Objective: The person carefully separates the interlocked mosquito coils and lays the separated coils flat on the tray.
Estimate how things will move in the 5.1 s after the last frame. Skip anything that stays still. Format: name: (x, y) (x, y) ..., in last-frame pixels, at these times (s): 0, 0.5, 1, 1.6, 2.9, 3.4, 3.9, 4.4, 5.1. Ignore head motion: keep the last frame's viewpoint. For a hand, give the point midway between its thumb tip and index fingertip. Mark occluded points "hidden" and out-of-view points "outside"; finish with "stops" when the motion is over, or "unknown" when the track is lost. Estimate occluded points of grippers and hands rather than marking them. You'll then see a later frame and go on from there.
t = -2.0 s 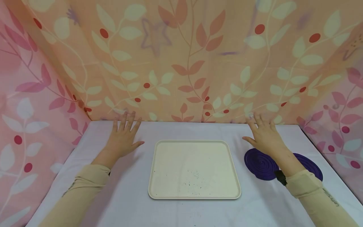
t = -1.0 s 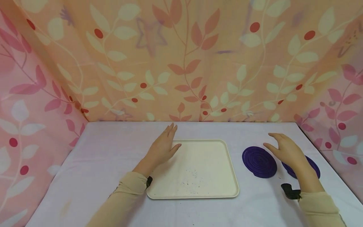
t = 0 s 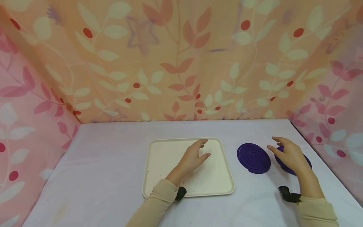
purple spiral mosquito coil: (254, 158) (254, 158) (254, 158) (254, 158) (257, 160) (257, 160) (260, 162) (263, 161) (257, 158)
purple spiral mosquito coil: (254, 158) (254, 158) (254, 158) (254, 158) (257, 160) (257, 160) (260, 162) (263, 161) (257, 158)
left hand: (208, 148) (226, 153) (233, 159) (238, 160) (239, 163) (238, 163) (239, 164) (239, 162) (244, 163)
right hand: (271, 143) (274, 147) (273, 151) (276, 156) (276, 158) (275, 159) (274, 160) (279, 157) (273, 155)

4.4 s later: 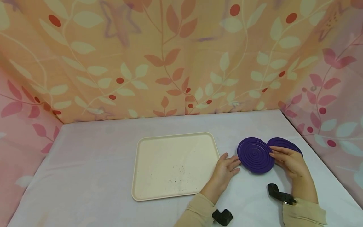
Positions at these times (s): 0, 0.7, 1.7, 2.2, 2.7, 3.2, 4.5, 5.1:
purple spiral mosquito coil: (256, 155) (250, 152) (235, 145) (214, 146) (196, 146) (183, 146) (183, 149) (185, 151)
purple spiral mosquito coil: (256, 155) (250, 152) (235, 145) (214, 146) (196, 146) (183, 146) (183, 149) (185, 151)
left hand: (231, 157) (237, 158) (226, 150) (209, 146) (191, 146) (178, 147) (178, 147) (182, 150)
right hand: (271, 150) (265, 148) (245, 144) (221, 142) (204, 142) (190, 142) (186, 146) (186, 147)

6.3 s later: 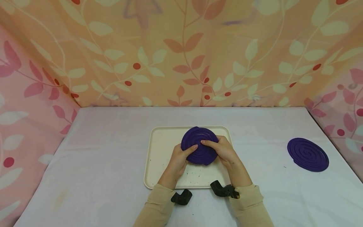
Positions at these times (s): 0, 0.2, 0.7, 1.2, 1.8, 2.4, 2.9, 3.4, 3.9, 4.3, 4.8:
left hand: (196, 145) (197, 144) (196, 144) (197, 144) (195, 142) (188, 137) stops
right hand: (201, 142) (201, 142) (201, 142) (201, 142) (202, 141) (209, 134) stops

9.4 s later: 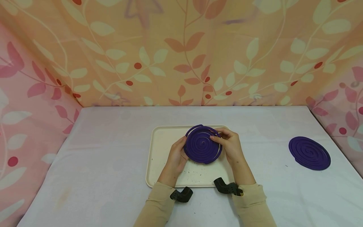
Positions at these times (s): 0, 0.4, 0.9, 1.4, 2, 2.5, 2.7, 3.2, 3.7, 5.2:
purple spiral mosquito coil: (202, 143) (203, 143) (203, 143) (208, 137) (205, 135) (202, 134) (202, 135) (199, 132) (188, 129) (171, 137)
purple spiral mosquito coil: (204, 144) (204, 144) (204, 144) (210, 139) (207, 137) (205, 136) (204, 136) (203, 135) (203, 133) (206, 134)
left hand: (188, 137) (188, 137) (189, 137) (196, 142) (195, 139) (190, 136) (190, 136) (189, 135) (179, 132) (158, 138)
right hand: (211, 135) (211, 135) (213, 135) (219, 129) (218, 130) (216, 130) (215, 130) (213, 132) (212, 131) (218, 131)

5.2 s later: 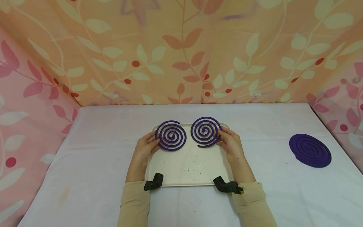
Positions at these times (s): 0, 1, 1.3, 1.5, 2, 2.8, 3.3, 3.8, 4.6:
left hand: (157, 136) (155, 136) (153, 136) (153, 135) (154, 133) (218, 151) (257, 163) (281, 158) (289, 151)
right hand: (218, 129) (219, 129) (221, 129) (222, 128) (224, 127) (270, 133) (309, 141) (335, 145) (348, 155)

